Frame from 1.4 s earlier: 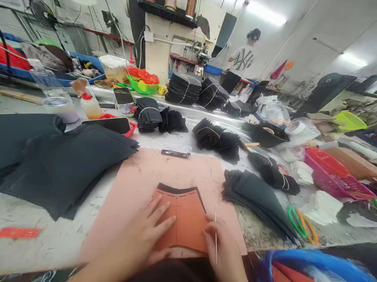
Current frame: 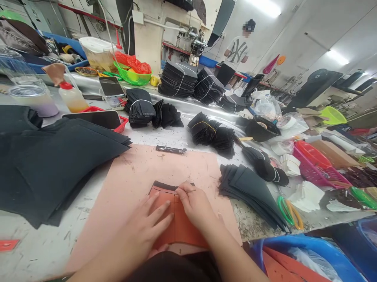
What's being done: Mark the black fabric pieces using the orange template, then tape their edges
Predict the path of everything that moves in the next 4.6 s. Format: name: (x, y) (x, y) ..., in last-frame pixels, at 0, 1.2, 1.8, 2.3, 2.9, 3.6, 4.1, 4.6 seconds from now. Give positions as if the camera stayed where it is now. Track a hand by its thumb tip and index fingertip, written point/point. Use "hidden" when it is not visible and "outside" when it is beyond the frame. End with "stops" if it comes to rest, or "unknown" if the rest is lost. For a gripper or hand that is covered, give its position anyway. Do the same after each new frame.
orange template: (176, 217) (176, 217) (179, 212) (260, 183) (177, 215) (176, 213) (174, 216) (173, 217)
silver marking pen: (185, 186) (207, 183) (208, 202) (288, 190) (209, 214) (209, 213) (186, 188) (179, 186)
black fabric piece: (166, 186) (166, 186) (175, 185) (250, 192) stops
black fabric piece: hidden hidden hidden (182, 207) (181, 186) stops
left hand: (166, 240)/(171, 215) (170, 241)/(172, 216) (163, 233)/(174, 213) (167, 233)/(173, 208) (162, 243)/(171, 210) (163, 231)/(169, 213) (168, 234)/(170, 216) (168, 236)/(171, 214)
right hand: (178, 188)/(175, 197) (199, 180)/(197, 190) (202, 209)/(203, 213) (283, 189)/(289, 193) (201, 209)/(196, 209) (203, 207)/(197, 209) (178, 187)/(174, 194) (168, 184)/(165, 193)

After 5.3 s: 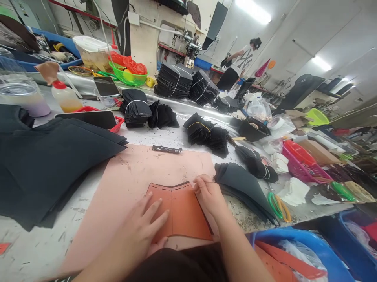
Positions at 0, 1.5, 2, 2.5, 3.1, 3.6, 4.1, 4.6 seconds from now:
orange template: (174, 211) (178, 204) (263, 179) (174, 209) (172, 211) (173, 209) (172, 212) (171, 216)
silver marking pen: (204, 183) (215, 214) (300, 198) (208, 210) (205, 208) (207, 210) (181, 188) (170, 184)
black fabric piece: (172, 185) hidden (243, 188) stops
black fabric piece: hidden hidden (179, 207) (161, 185) (171, 187) hidden hidden hidden
right hand: (199, 178)/(194, 185) (202, 205)/(213, 207) (283, 187)/(292, 193) (196, 207)/(197, 207) (196, 210)/(194, 211) (200, 201)/(193, 200) (176, 184)/(173, 193) (161, 181)/(158, 190)

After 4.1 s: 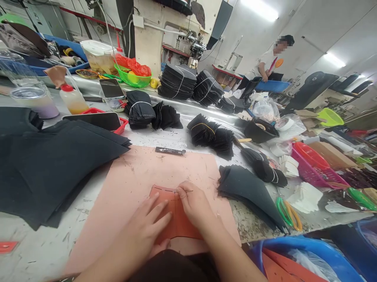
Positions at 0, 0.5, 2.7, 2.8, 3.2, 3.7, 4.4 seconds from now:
orange template: (175, 215) (174, 219) hidden hidden (213, 189) (177, 218) (178, 214)
silver marking pen: (184, 191) (173, 186) hidden hidden (258, 203) (210, 215) (213, 210)
black fabric piece: hidden hidden hidden hidden (180, 224) (186, 180) (186, 180)
left hand: (159, 232)/(169, 215) (161, 233)/(173, 211) (136, 192)/(141, 191) (140, 191)/(145, 193) (183, 263)/(191, 249) (174, 243)/(176, 219) (173, 236)/(175, 218)
right hand: (179, 187)/(175, 195) (164, 183)/(161, 192) unknown

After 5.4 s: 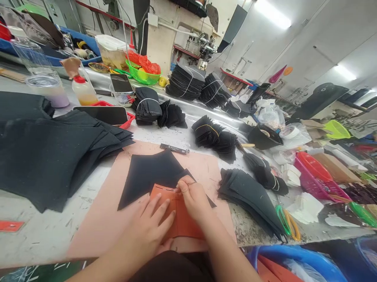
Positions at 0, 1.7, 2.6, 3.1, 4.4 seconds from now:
orange template: (176, 215) (179, 209) (276, 189) (183, 222) (185, 216)
silver marking pen: (187, 185) (213, 198) (310, 218) (218, 225) (216, 204)
black fabric piece: (188, 175) (188, 175) (252, 195) stops
right hand: (179, 180)/(176, 192) (204, 200)/(205, 206) (291, 201)/(298, 208) (207, 222)/(207, 223) (216, 204)/(207, 197)

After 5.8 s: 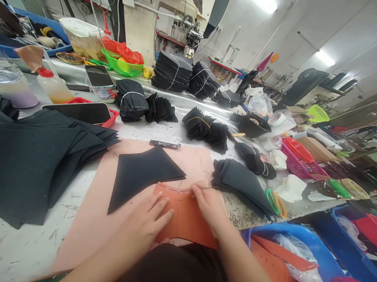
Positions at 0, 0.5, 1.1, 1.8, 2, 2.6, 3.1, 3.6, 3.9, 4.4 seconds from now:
orange template: (178, 215) (182, 212) (264, 182) (172, 213) (171, 214) (171, 211) (172, 212) (171, 213) (169, 216) (172, 213)
silver marking pen: (201, 188) (243, 198) (297, 210) (205, 208) (204, 210) (206, 213) (199, 194) (185, 187) (170, 181) (214, 190)
black fabric piece: (143, 172) (143, 172) (150, 165) (242, 184) stops
left hand: (170, 232)/(170, 212) (165, 229)/(170, 208) (132, 187)/(138, 190) (153, 235)/(159, 228) (161, 237)/(168, 211) (153, 226)/(167, 209) (156, 227)/(166, 210) (163, 231)/(167, 211) (163, 233)/(168, 209) (161, 231)/(167, 211)
right hand: (194, 184)/(189, 195) (200, 210)/(206, 212) (281, 194)/(283, 199) (194, 211)/(194, 213) (194, 212)/(192, 211) (196, 212)/(192, 213) (190, 188)/(181, 192) (177, 183)/(174, 193) (162, 178)/(158, 187) (204, 183)/(198, 191)

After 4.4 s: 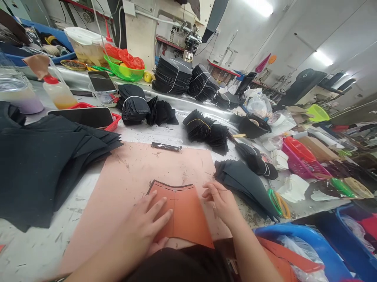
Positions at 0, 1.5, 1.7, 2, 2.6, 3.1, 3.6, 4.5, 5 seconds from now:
orange template: (176, 214) (228, 176) (175, 209) (173, 209) (174, 209) (174, 210) (172, 214) (235, 179) hidden
silver marking pen: (217, 190) (269, 197) (208, 200) (204, 203) (207, 200) (185, 184) (168, 181) (275, 202) hidden
black fabric piece: hidden (180, 209) (174, 183) stops
bunch of black fabric pieces: hidden hidden hidden hidden hidden hidden hidden (35, 158) (59, 155)
left hand: (165, 232)/(170, 212) (165, 230)/(159, 190) (158, 234)/(155, 193) (156, 230)/(167, 208) (156, 227)/(168, 207) (157, 228)/(168, 208) (156, 228)/(172, 205) (79, 180)/(72, 161) (72, 167)/(79, 150)
right hand: (207, 184)/(201, 192) (254, 188)/(256, 190) (204, 200)/(203, 201) (199, 203)/(196, 205) (202, 197)/(195, 194) (177, 181)/(175, 191) (160, 179)/(156, 188) (242, 200)/(247, 202) unknown

